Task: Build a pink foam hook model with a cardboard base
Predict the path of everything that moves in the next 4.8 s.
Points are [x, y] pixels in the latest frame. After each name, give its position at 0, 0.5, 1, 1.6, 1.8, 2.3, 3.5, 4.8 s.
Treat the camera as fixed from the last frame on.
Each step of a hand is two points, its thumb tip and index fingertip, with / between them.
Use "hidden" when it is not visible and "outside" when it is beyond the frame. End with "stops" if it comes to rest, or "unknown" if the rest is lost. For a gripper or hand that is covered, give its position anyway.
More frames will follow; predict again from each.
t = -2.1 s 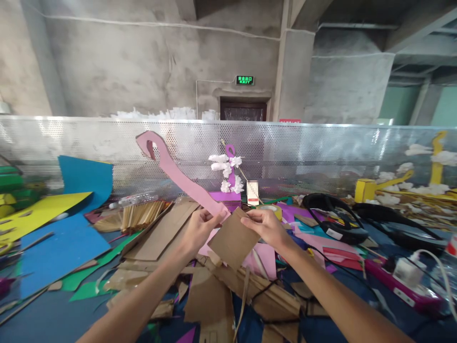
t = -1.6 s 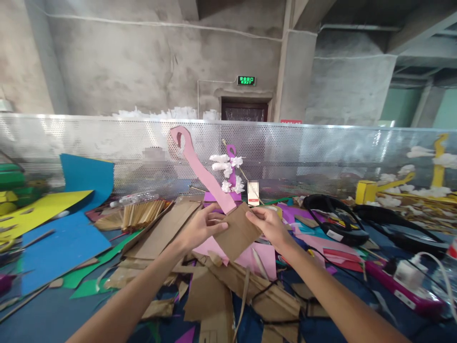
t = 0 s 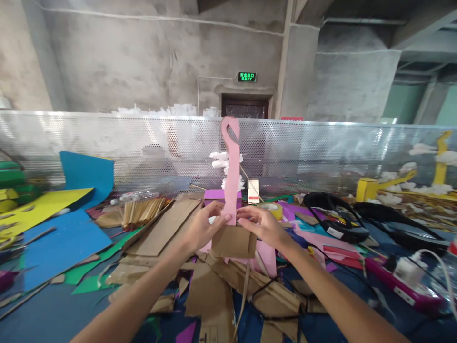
pink foam hook with cardboard base: [230, 217] [247, 211] [250, 211] [249, 213] [249, 212] [245, 214] [257, 207] [258, 207]
pink foam sheet: [257, 257] [257, 257] [257, 257] [257, 257] [257, 257] [257, 257] [239, 251] [236, 244]
left hand: [231, 218]/[229, 213] [235, 236]/[235, 231] [232, 219]/[230, 203] [230, 220]/[230, 204] [231, 220]/[231, 205] [227, 217]/[226, 215] [203, 251]/[200, 250] [212, 230]/[224, 225]
right hand: [238, 218]/[235, 213] [245, 212]/[243, 210] [250, 207]/[251, 212] [248, 210]/[249, 214] [247, 210]/[249, 214] [251, 207]/[252, 209] [265, 200]/[266, 202] [265, 201]/[265, 203]

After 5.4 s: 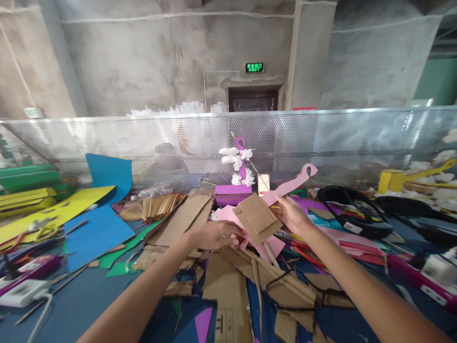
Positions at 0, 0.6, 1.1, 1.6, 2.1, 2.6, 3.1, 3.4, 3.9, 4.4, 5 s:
pink foam hook with cardboard base: [266, 202] [262, 212] [252, 231] [221, 249] [221, 253] stops
long brown cardboard piece: [186, 218] [188, 203] [189, 196] [228, 193] [237, 187] [219, 176] [220, 185] [222, 186] [222, 187] [219, 186] [216, 187]
pink foam sheet: [241, 229] [258, 239] stops
right hand: [274, 196]/[274, 197] [267, 203]/[267, 203] [253, 217]/[255, 216] [253, 215]/[253, 218] [269, 199]/[271, 196] [249, 212]/[250, 219] [268, 205]/[264, 189] [265, 200]/[257, 203] [268, 206]/[261, 188] [279, 200]/[272, 185] [298, 240]/[299, 232]

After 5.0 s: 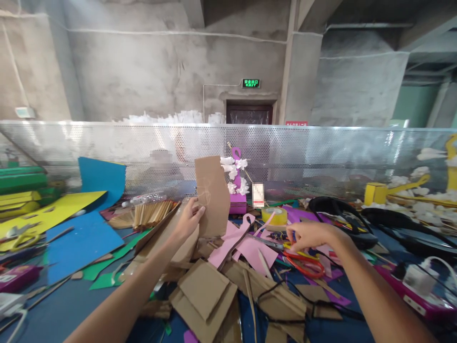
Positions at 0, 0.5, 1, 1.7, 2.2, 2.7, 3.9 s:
orange and yellow scissors: [296, 257] [301, 255] [297, 257] [289, 226] [277, 224] [268, 223] [254, 233]
right hand: [291, 251]/[291, 242] [307, 258]/[295, 248] [304, 263]/[287, 249] [284, 228]/[277, 218] unknown

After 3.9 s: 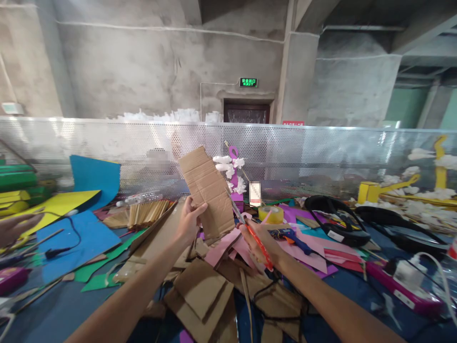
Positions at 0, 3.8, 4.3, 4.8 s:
long brown cardboard piece: [208, 194] [211, 206] [216, 211] [218, 213]
left hand: [208, 204]/[201, 198] [210, 201]/[207, 196] [213, 201]/[212, 198] [215, 203]/[215, 200]

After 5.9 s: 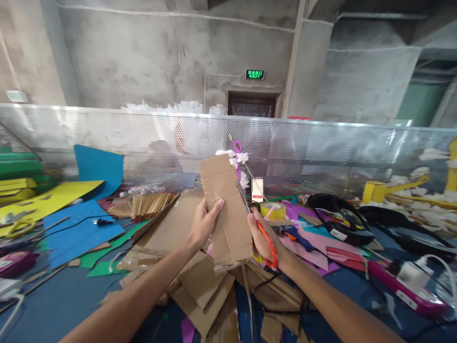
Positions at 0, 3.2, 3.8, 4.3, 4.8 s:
long brown cardboard piece: [226, 210] [232, 236] [233, 237] [239, 245] [241, 250]
orange and yellow scissors: [257, 227] hidden hidden [262, 219] [264, 218]
left hand: [223, 201]/[223, 197] [227, 203]/[229, 204] [229, 203]/[231, 204] [235, 208]/[238, 210] [239, 211]/[239, 214]

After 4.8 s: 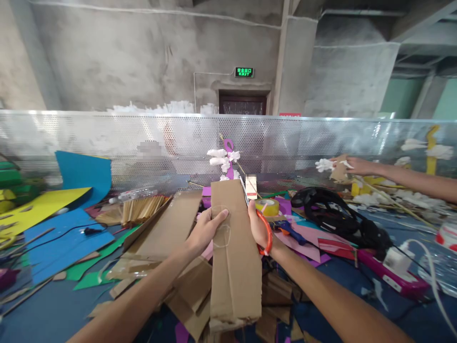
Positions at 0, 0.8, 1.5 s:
long brown cardboard piece: [234, 250] [215, 231] [205, 197]
left hand: [230, 211]/[231, 214] [209, 203]/[210, 202] [194, 193]/[192, 197]
right hand: [251, 199]/[231, 205] [245, 211]/[252, 206] [252, 209]/[252, 209]

